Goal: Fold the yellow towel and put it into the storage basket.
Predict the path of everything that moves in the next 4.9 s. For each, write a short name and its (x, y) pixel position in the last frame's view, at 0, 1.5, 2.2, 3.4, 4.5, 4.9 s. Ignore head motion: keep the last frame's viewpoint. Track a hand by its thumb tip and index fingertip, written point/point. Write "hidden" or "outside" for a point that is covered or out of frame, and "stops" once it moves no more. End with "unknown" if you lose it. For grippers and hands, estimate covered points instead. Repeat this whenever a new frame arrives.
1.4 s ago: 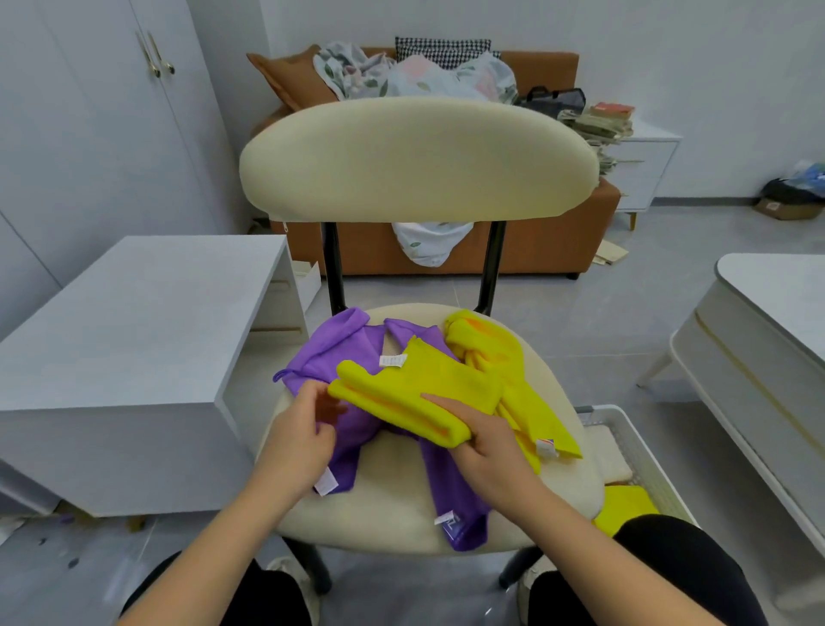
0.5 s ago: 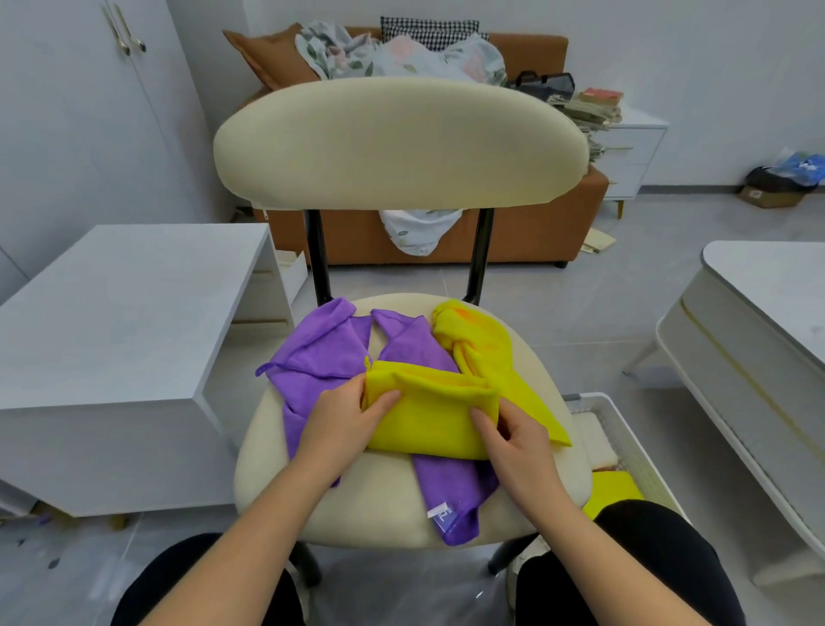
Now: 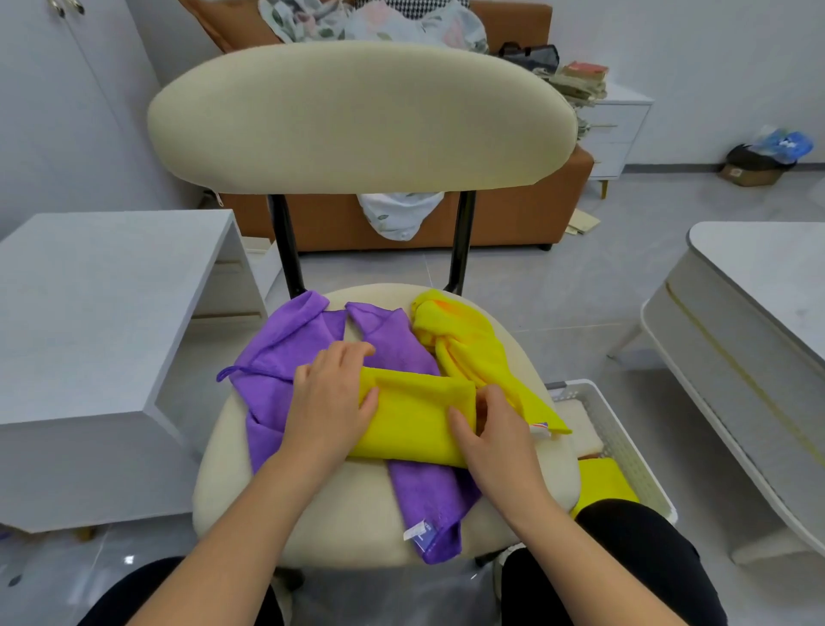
yellow towel: (412, 416) (400, 466) (415, 425) (650, 396) (566, 422) (566, 421)
left hand: (377, 384)/(369, 353) (414, 380)/(419, 369) (419, 354)/(424, 329) (615, 380)/(606, 383) (535, 409)/(531, 403) (541, 398)/(541, 398)
right hand: (450, 407)/(467, 410) (456, 420)/(443, 402) (485, 408)/(478, 359) (676, 394)/(663, 388) (586, 427)/(592, 409) (599, 431)/(581, 410)

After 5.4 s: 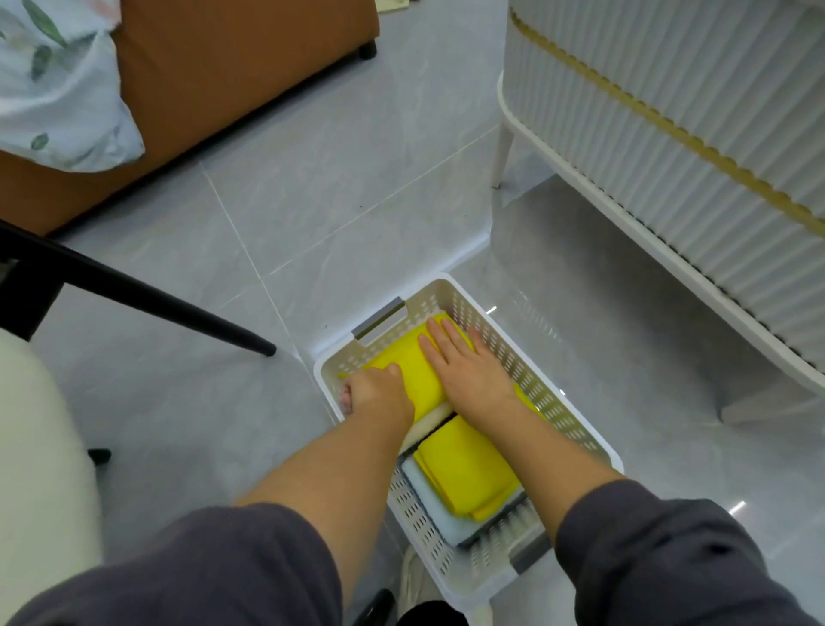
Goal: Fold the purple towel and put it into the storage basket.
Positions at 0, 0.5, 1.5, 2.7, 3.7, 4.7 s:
yellow towel: (410, 369) (411, 395) stops
left hand: (387, 396)/(380, 382) (362, 394)/(358, 345) outside unknown
right hand: (443, 364)/(424, 327) (427, 375)/(391, 314) unknown

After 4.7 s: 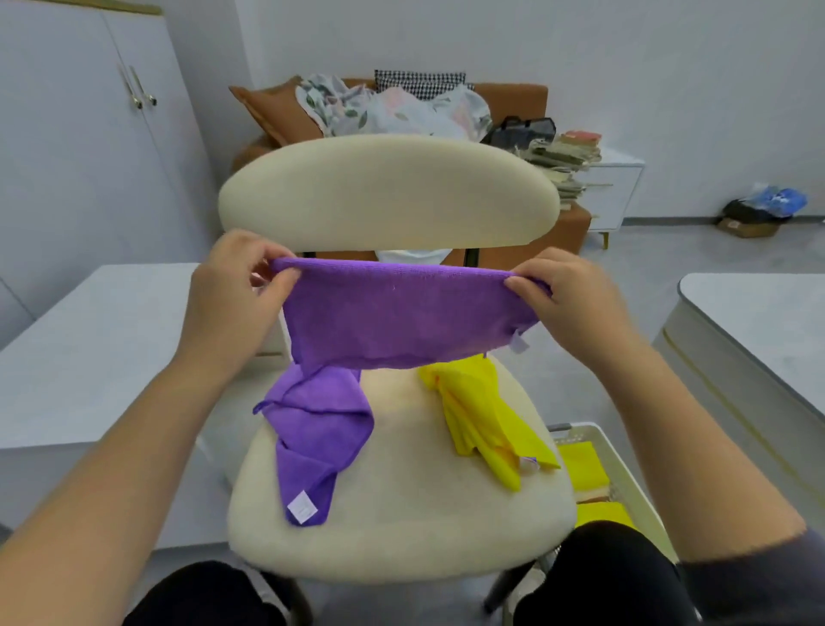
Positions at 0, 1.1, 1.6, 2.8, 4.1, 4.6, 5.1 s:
purple towel: (400, 314) (404, 452) (403, 454) (400, 479) (395, 480) (398, 467) (416, 413)
left hand: (289, 270)/(290, 262) (330, 388)/(320, 373) (321, 395)/(322, 389) (325, 444)/(326, 440) (327, 444)/(325, 432) (307, 435)/(308, 427) (275, 401)/(271, 391)
right hand: (508, 273)/(505, 279) (480, 379)/(485, 366) (482, 378)/(480, 373) (477, 438)/(472, 435) (480, 450)/(464, 440) (501, 406)/(499, 406) (554, 372)/(561, 374)

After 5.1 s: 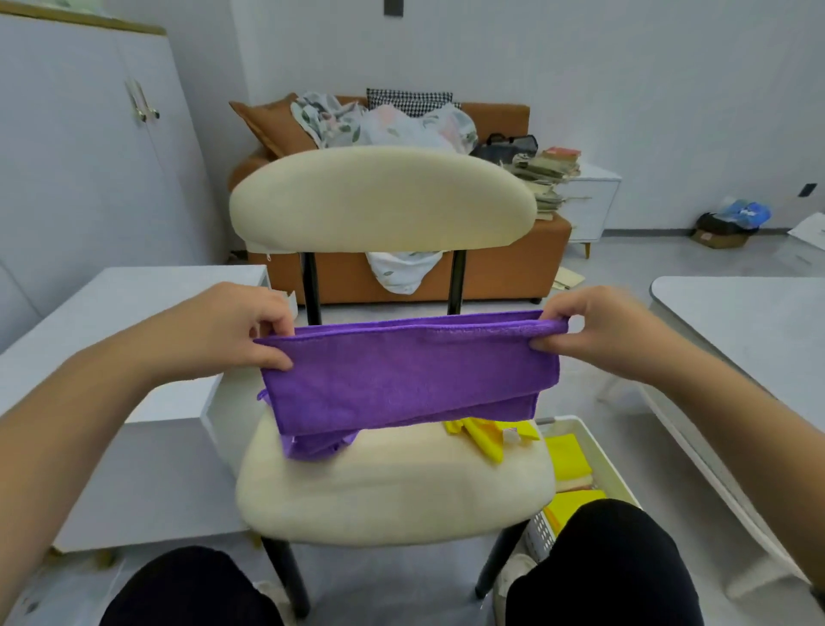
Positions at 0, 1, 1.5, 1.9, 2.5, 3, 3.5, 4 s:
purple towel: (412, 374) (420, 387) (409, 374) (404, 410) (399, 389) (397, 400) (426, 411) (427, 449)
yellow towel with orange stain: (487, 435) (487, 435) (487, 435) (487, 435) (487, 435) (487, 435) (487, 435) (397, 315)
left hand: (290, 367)/(288, 355) (313, 361)/(312, 346) (290, 299)/(296, 325) (283, 297)/(304, 326) (316, 331)/(320, 349) (347, 341)/(336, 354) (390, 404)/(395, 398) (394, 432)/(412, 428)
right hand: (529, 340)/(534, 340) (542, 337)/(522, 302) (534, 314)/(531, 303) (529, 322)/(524, 316) (473, 334)/(467, 327) (458, 335)/(455, 345) (466, 362)/(447, 350) (402, 289)/(396, 282)

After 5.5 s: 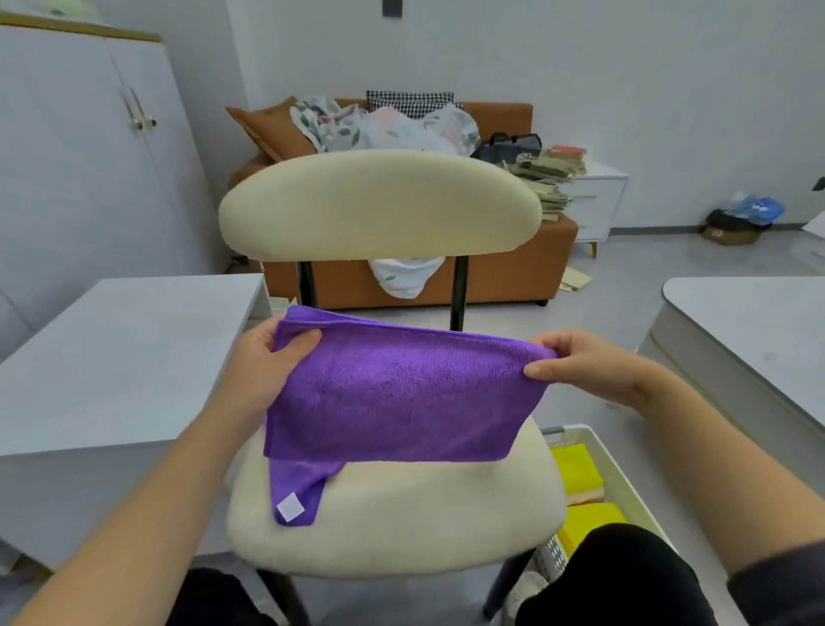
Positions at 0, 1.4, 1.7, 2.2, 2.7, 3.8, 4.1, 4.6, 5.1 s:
purple towel: (402, 390) (402, 388) (413, 398) (436, 405) (426, 412) (447, 424) (442, 412) (429, 407) (430, 407)
left hand: (315, 324)/(320, 317) (306, 323)/(307, 326) (290, 316)/(293, 324) (427, 328)/(422, 340) (419, 358)/(441, 349) (394, 373)/(396, 369) (409, 345)/(379, 351) (426, 442)/(413, 394) (419, 470)/(407, 422)
right hand: (516, 377)/(519, 372) (499, 323)/(499, 332) (523, 319)/(526, 333) (436, 321)/(441, 336) (438, 334)/(422, 346) (489, 363)/(475, 356) (473, 361)/(477, 339) (446, 414)/(444, 369) (445, 432)/(437, 399)

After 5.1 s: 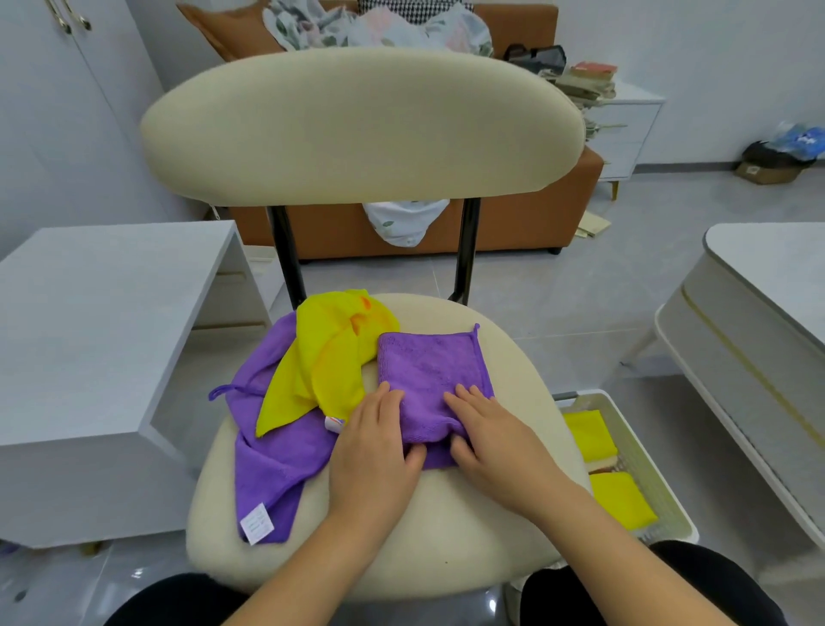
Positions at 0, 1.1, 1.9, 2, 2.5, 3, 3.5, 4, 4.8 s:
purple towel: (432, 394) (442, 413) (442, 413) (442, 413) (444, 409) (458, 445) (458, 455) (462, 424) (459, 417)
left hand: (418, 467)/(403, 410) (413, 475)/(412, 410) (439, 401)/(410, 357) (431, 393)/(409, 354) (407, 469)/(416, 463) (413, 532)/(429, 457) (388, 492)/(417, 466) (405, 414)/(398, 431) (391, 418)/(394, 403)
right hand: (450, 425)/(440, 382) (488, 469)/(458, 407) (451, 404)/(458, 361) (472, 395)/(470, 354) (499, 504)/(471, 407) (516, 489)/(484, 454) (511, 526)/(482, 459) (514, 411)/(504, 426) (503, 385)/(507, 380)

